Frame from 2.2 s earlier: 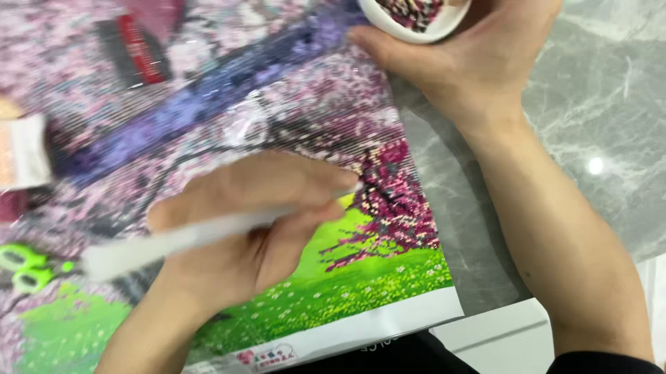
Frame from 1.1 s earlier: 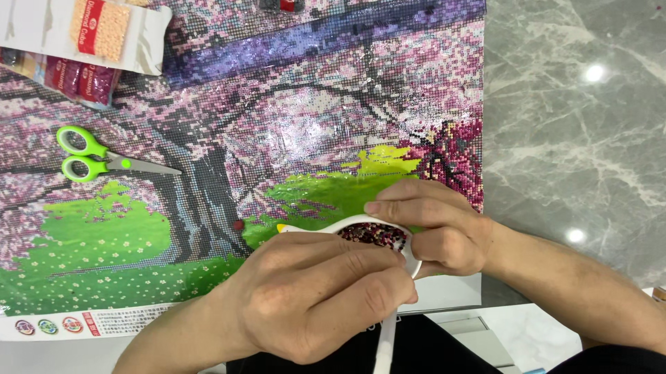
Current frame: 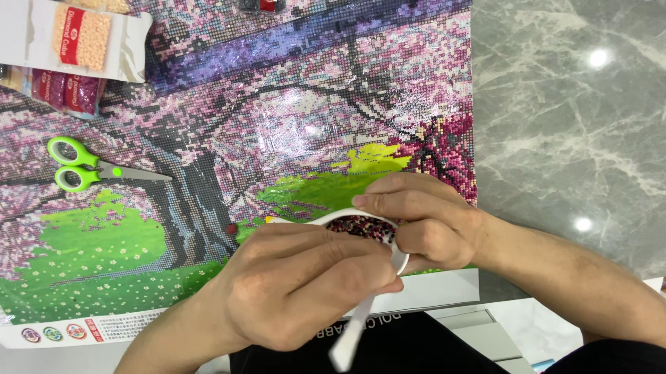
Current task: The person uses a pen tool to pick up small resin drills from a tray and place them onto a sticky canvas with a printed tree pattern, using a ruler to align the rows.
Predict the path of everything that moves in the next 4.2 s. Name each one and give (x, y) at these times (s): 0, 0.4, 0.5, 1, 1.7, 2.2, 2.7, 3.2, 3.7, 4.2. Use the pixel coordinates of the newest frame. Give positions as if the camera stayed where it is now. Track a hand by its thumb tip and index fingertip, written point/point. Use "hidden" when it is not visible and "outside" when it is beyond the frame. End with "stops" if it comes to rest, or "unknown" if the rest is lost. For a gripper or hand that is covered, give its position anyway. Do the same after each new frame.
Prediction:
white drill pen: (360, 314) (271, 287) (343, 204) (479, 66) (489, 107) (515, 120) (379, 150) (379, 295) hidden hidden
white spoon-shaped tray of drills: (357, 229) (425, 101) (444, 77) outside outside (497, 0) (490, 4) (390, 207) (387, 230) (382, 235)
left hand: (376, 281)/(389, 276) (385, 280)/(376, 269) (420, 222)/(425, 210) (496, 86)/(493, 83) (468, 91)/(498, 94) (495, 80)/(508, 93) (501, 116)/(501, 99) (397, 245)/(403, 251) (376, 255)/(401, 261) (355, 290)/(402, 295)
right hand: (390, 264)/(406, 236) (395, 130)/(463, 99) unknown

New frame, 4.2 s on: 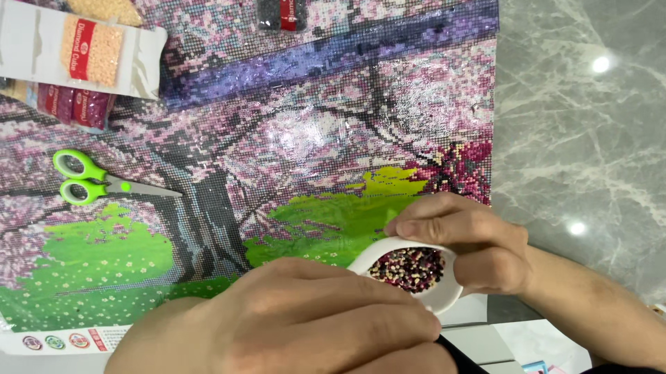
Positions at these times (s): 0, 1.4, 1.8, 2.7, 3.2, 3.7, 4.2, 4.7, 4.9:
white drill pen: hidden (200, 101) (176, 185) (135, 221) stops
white spoon-shaped tray of drills: (404, 271) (383, 168) (296, 199) (158, 217) (109, 190) stops
translucent purple ruler: (333, 55) (333, 55) (333, 55) (288, 60) (394, 123) (401, 170) (406, 168) (406, 162) (405, 162)
left hand: (401, 368)/(438, 358) (227, 187)/(181, 174) (158, 233)/(155, 204) (177, 236)/(198, 218) (178, 206)/(133, 182) (323, 245)/(325, 197) (323, 231)/(324, 190) stops
right hand: (442, 290)/(457, 272) (365, 207)/(421, 189) (297, 242)/(322, 215) (420, 68)/(387, 19) (531, 170)/(513, 119) (489, 210)/(474, 185) (489, 198)/(485, 186) (525, 175)/(517, 168) (524, 182)/(513, 174)

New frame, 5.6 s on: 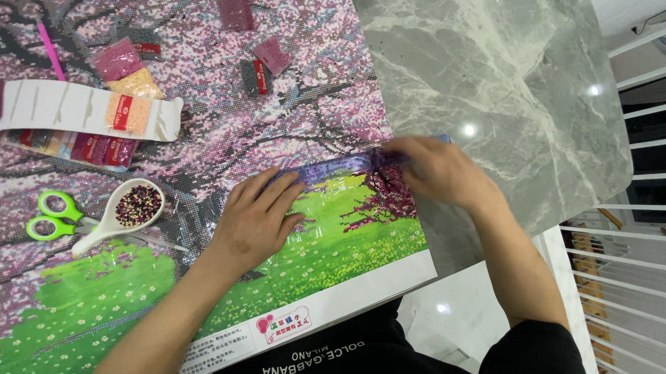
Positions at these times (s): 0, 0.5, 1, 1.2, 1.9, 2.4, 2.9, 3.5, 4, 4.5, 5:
translucent purple ruler: (354, 163) (353, 153) (354, 152) (354, 151) (354, 151) (356, 150) (353, 150) (352, 151) (352, 152) (355, 148) (360, 150)
right hand: (410, 168)/(388, 147) (405, 154)/(388, 141) (375, 219)/(365, 171) (384, 218)/(376, 166) (397, 228)/(395, 172) (399, 228)/(397, 172) (370, 265)/(351, 207) (380, 274)/(366, 216) (397, 267)/(388, 210) (400, 269)/(390, 211) (420, 273)/(403, 220)

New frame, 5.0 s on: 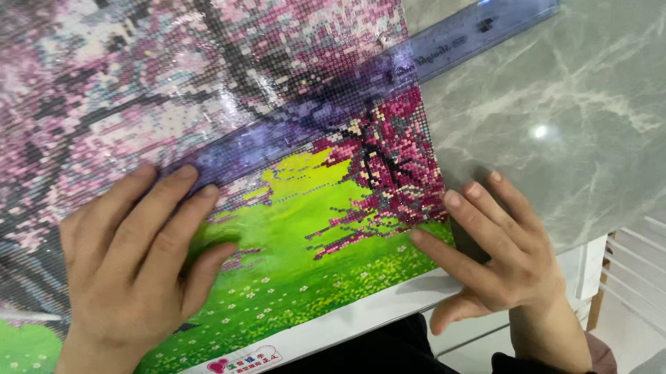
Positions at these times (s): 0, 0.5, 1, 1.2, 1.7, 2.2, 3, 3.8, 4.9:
translucent purple ruler: (338, 102) (328, 114) (328, 116) (327, 115) (328, 114) (326, 116) (323, 112) stops
right hand: (435, 343)/(417, 237) (423, 334)/(409, 233) (423, 335)/(414, 228) (425, 338)/(413, 236) (428, 341)/(412, 227) (428, 347)/(412, 229) (416, 342)/(406, 225) (425, 349)/(422, 247) (418, 344)/(409, 226)

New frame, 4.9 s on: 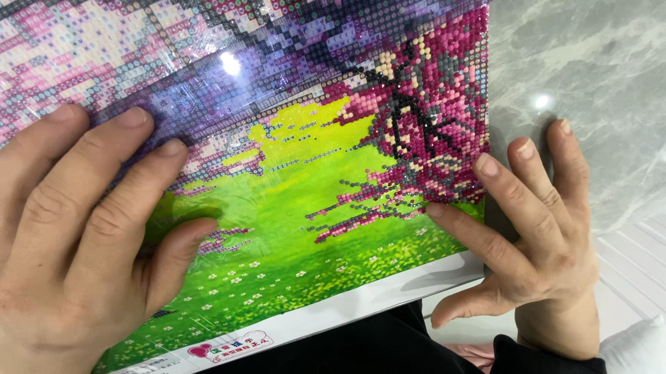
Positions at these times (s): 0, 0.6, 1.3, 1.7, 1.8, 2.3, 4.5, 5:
left hand: (210, 228)/(168, 146) (209, 228)/(170, 145) (205, 231)/(171, 142) (209, 228)/(173, 139) (212, 225)/(175, 138) (204, 230)/(173, 137) (108, 319)/(128, 291) (143, 321)/(132, 286)
right hand: (435, 341)/(435, 206) (438, 344)/(433, 211) (452, 350)/(484, 211) (397, 373)/(491, 278) (385, 372)/(471, 285) (375, 364)/(444, 275) (410, 274)/(452, 235) (388, 267)/(434, 221)

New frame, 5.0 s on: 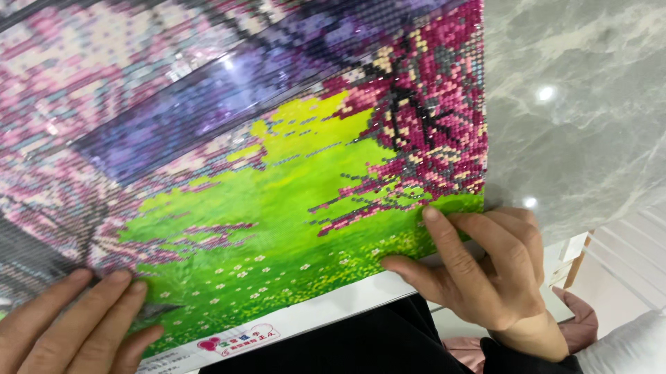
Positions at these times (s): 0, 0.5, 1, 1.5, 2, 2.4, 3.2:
left hand: (151, 316)/(139, 283) (142, 333)/(125, 296) (141, 336)/(122, 298) (140, 329)/(121, 292) (147, 315)/(130, 279) (156, 311)/(136, 275) (158, 310)/(140, 279)

